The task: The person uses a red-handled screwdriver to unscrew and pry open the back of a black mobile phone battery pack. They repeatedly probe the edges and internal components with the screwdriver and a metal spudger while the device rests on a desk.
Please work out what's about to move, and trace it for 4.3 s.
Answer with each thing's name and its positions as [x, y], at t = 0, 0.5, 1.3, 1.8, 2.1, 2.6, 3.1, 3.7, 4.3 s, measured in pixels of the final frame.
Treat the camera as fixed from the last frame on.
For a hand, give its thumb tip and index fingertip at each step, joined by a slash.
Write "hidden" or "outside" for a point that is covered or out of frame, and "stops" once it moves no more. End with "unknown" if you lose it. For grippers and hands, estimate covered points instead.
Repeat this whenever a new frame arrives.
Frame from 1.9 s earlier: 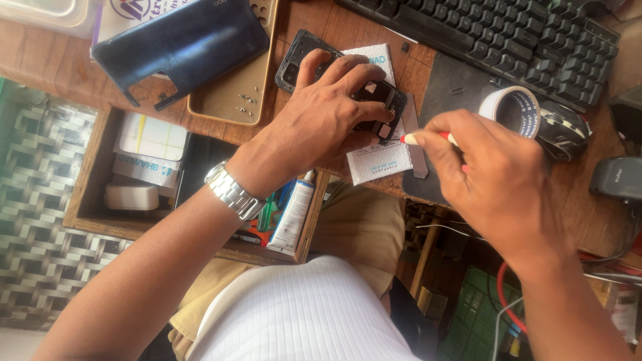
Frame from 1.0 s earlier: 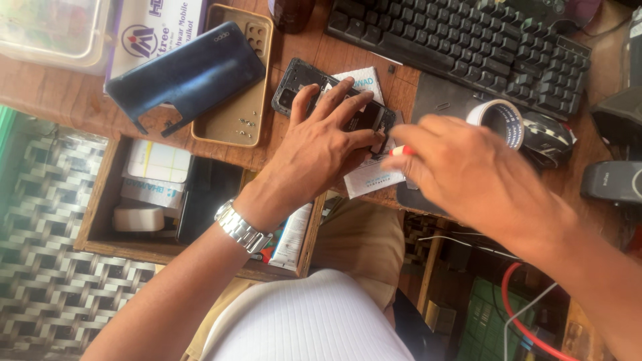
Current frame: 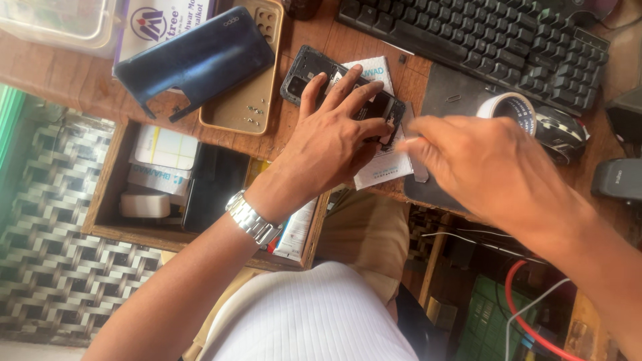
right hand: [402, 157]/[410, 132] [411, 158]/[403, 137] [403, 165]/[397, 143] [405, 158]/[407, 143] [409, 162]/[400, 142] [406, 152]/[407, 139] [407, 153]/[406, 138] [405, 154]/[404, 141] [408, 163]/[402, 143]

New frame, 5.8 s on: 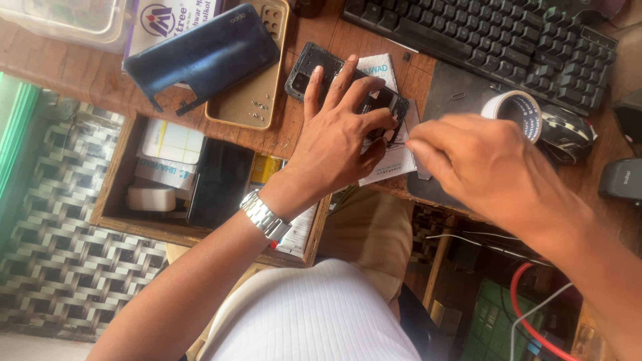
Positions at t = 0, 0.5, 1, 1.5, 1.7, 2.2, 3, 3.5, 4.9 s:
red-handled screwdriver: hidden hidden [423, 143] [434, 147] [445, 148] [467, 156] [486, 174] [498, 152] [467, 158]
black opened mobile phone: [346, 93] [347, 94] [346, 94] [351, 96] [356, 97] [365, 98] [371, 105] [369, 104] [365, 108]
left hand: [381, 147]/[389, 133] [381, 147]/[389, 132] [382, 144]/[390, 130] [390, 136]/[389, 134] [392, 141]/[395, 137] [396, 138]/[397, 138] [406, 149]/[407, 144] [408, 146]/[408, 139] [405, 148]/[405, 134]
right hand: [416, 149]/[415, 141] [413, 148]/[418, 130] [414, 151]/[415, 133] [427, 157]/[429, 139] [435, 158]/[438, 140] [460, 160]/[461, 144] [477, 172]/[480, 161] [490, 148]/[495, 139] [458, 156]/[471, 146]

